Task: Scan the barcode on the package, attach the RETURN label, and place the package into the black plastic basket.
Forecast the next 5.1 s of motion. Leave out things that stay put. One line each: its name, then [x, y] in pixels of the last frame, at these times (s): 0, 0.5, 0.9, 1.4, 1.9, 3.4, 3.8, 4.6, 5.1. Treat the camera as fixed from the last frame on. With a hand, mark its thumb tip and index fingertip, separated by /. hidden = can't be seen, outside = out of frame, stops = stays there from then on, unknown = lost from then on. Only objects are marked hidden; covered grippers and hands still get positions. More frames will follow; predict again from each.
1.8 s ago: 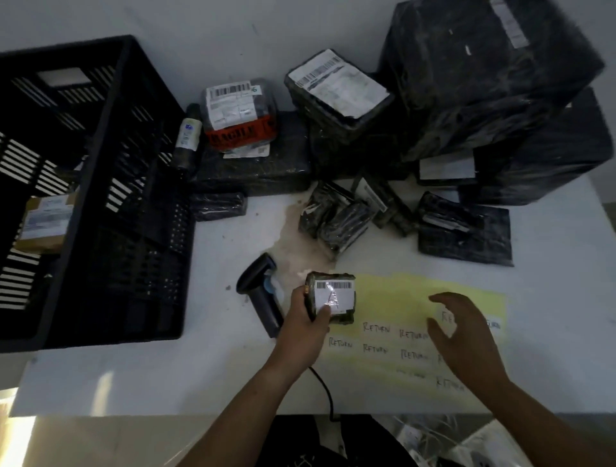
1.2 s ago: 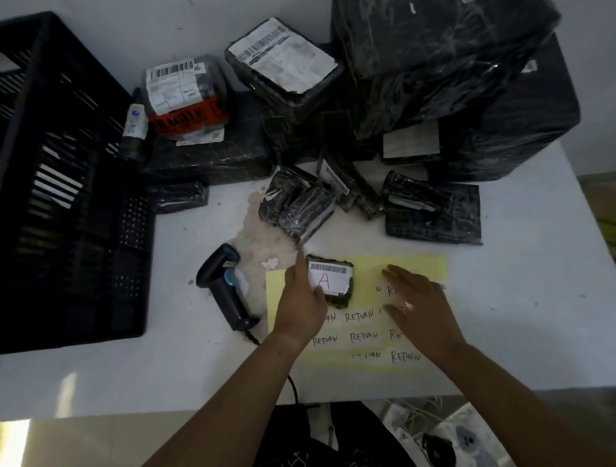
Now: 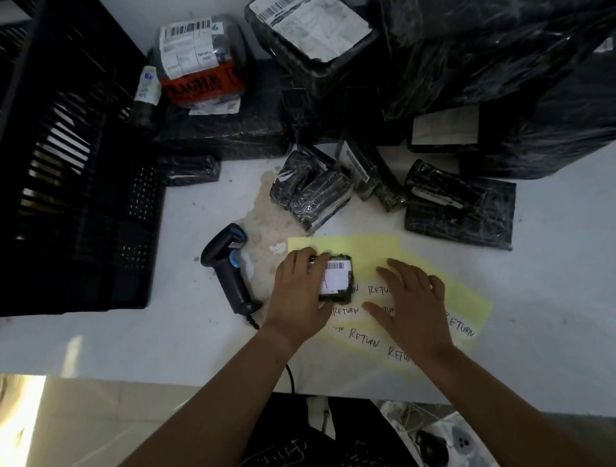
left hand: [333, 301]/[322, 254] [345, 310]/[330, 240] [345, 311]/[331, 242] stops
right hand: [371, 303]/[385, 273] [376, 288]/[367, 281] [374, 283]/[368, 284] [375, 285]/[369, 281] [375, 285]/[367, 280] [374, 287]/[369, 282] [377, 281]/[374, 285] [376, 283]/[373, 284] [375, 288]/[370, 285]

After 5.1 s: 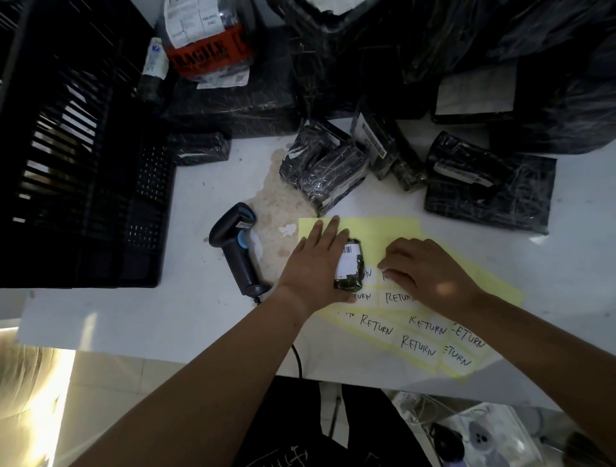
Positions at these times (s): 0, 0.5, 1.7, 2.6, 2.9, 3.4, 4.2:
small black wrapped package with barcode label: [347, 265] [348, 265] [326, 262] [328, 263] [332, 263] [314, 243] [179, 149]
white RETURN label: [388, 275] [414, 266] [331, 271] [329, 271] [331, 270] [310, 250] [169, 150]
left hand: [357, 298]/[345, 226] [358, 297]/[346, 224] [320, 266]/[319, 273] [317, 269]/[312, 276] [320, 263]/[303, 266] [294, 232]/[288, 253] [37, 162]/[49, 161]
right hand: [390, 272]/[385, 269] [410, 251]/[406, 257] [331, 269]/[329, 234] [342, 267]/[343, 263] [348, 261]/[365, 242] [327, 236]/[334, 221] [235, 152]/[213, 120]

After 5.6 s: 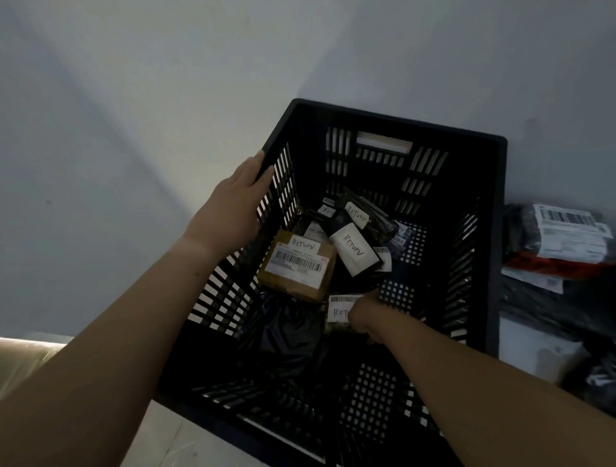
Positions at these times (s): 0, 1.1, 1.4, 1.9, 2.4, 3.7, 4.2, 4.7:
plastic box package with red FRAGILE tape: [560, 241] [565, 241] [535, 235] [552, 313] [477, 425] [520, 444] [524, 448] [524, 451]
left hand: [240, 212]/[268, 167] outside/[613, 247] [560, 263]/[525, 229] [589, 328]/[546, 322] outside/[472, 446] outside/[496, 423] outside/[494, 423] outside/[500, 427]
right hand: [362, 303]/[381, 311] outside [597, 278]/[615, 242] outside outside/[538, 464] outside outside outside

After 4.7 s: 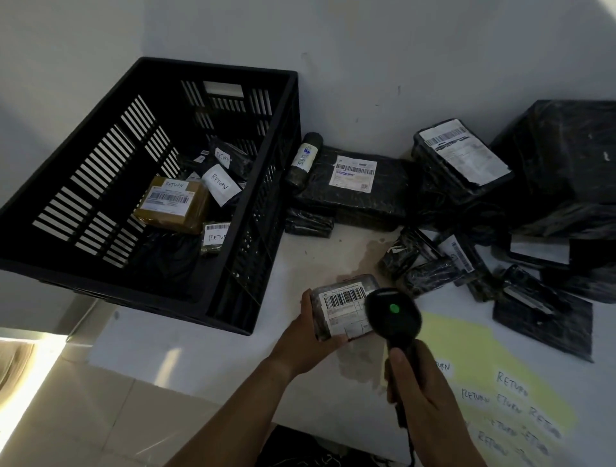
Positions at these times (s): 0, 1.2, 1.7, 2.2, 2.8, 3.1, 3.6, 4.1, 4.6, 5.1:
plastic box package with red FRAGILE tape: [346, 308] [324, 339] stops
black handheld barcode scanner: [398, 337] [368, 301] stops
white RETURN label: hidden [436, 358] [436, 358] [436, 358] [436, 358] [436, 358] [435, 353] [437, 354] [454, 351] [490, 363]
left hand: [349, 339]/[317, 287] [318, 373]/[303, 308] [402, 407]/[413, 382] [407, 386]/[408, 347] [403, 384]/[406, 347] [404, 385]/[408, 347] [403, 386]/[408, 348] [403, 386]/[407, 348] [402, 385]/[405, 349] [425, 346]/[421, 351]
right hand: [390, 354]/[379, 356] [434, 344]/[432, 323] [429, 387]/[431, 356] [421, 357]/[412, 340] [422, 344]/[417, 344] [422, 346]/[416, 341] [421, 346]/[415, 342] [420, 347]/[417, 346] [432, 339]/[435, 344] [463, 341]/[462, 348]

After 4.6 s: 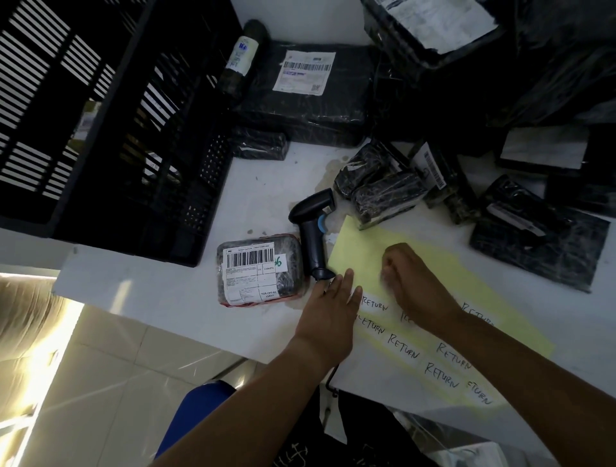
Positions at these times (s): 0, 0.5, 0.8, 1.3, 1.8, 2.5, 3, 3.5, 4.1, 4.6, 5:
plastic box package with red FRAGILE tape: [260, 271] [260, 271] [260, 271] [260, 271] [260, 271] [260, 268] [264, 268] [268, 268] [278, 255] [192, 90] outside
white RETURN label: [389, 277] [392, 285] [291, 307] [222, 305] [224, 294] [236, 284] [245, 281] [249, 280] [260, 270] [139, 81] outside
left hand: [348, 315]/[357, 278] [350, 272]/[351, 278] [292, 295]/[292, 300] [233, 296]/[238, 298] [223, 284]/[223, 289] [229, 275]/[224, 282] [234, 275]/[220, 277] [234, 266]/[226, 244] [228, 260]/[224, 229] outside outside
right hand: [386, 267]/[387, 272] [396, 265]/[393, 273] [307, 289]/[301, 298] [233, 290]/[222, 297] [247, 298]/[244, 290] [257, 280]/[258, 277] [267, 279]/[275, 267] [259, 265]/[287, 254] [279, 256]/[303, 227] [154, 48]/outside outside

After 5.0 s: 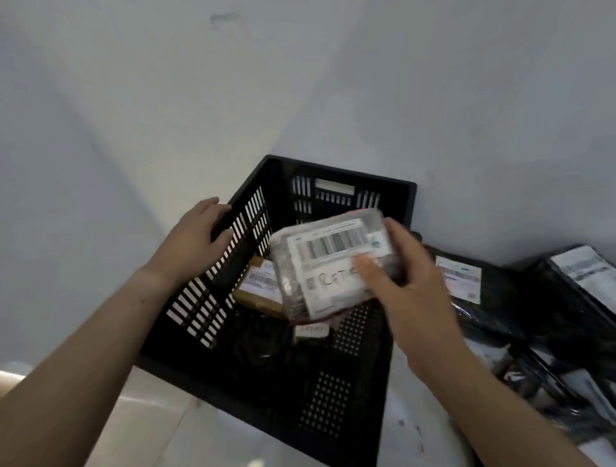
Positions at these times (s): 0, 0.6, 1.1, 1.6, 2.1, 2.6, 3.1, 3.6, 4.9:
plastic box package with red FRAGILE tape: [335, 266] [258, 338] [246, 340] stops
black cylindrical package: [406, 258] [406, 258] [406, 258] [406, 258] [405, 256] [445, 282] [519, 432] [457, 418] [495, 404]
black handheld barcode scanner: [484, 438] [484, 438] [484, 438] [484, 438] [484, 438] [484, 438] [484, 438] [478, 438] outside
white RETURN label: [342, 276] [253, 345] [241, 347] stops
left hand: [226, 233]/[227, 211] [209, 250]/[221, 210] [220, 247]/[220, 212] [394, 289]/[389, 250] [404, 281]/[400, 239] [419, 279]/[414, 241] [481, 402]/[473, 396] [431, 420]/[429, 403] [446, 400]/[467, 399]
right hand: [359, 261]/[380, 218] [265, 331]/[287, 310] [251, 322]/[268, 294] [431, 281]/[431, 259] [393, 272]/[409, 275] [448, 311]/[459, 305] outside/[578, 455] outside/[495, 441] outside

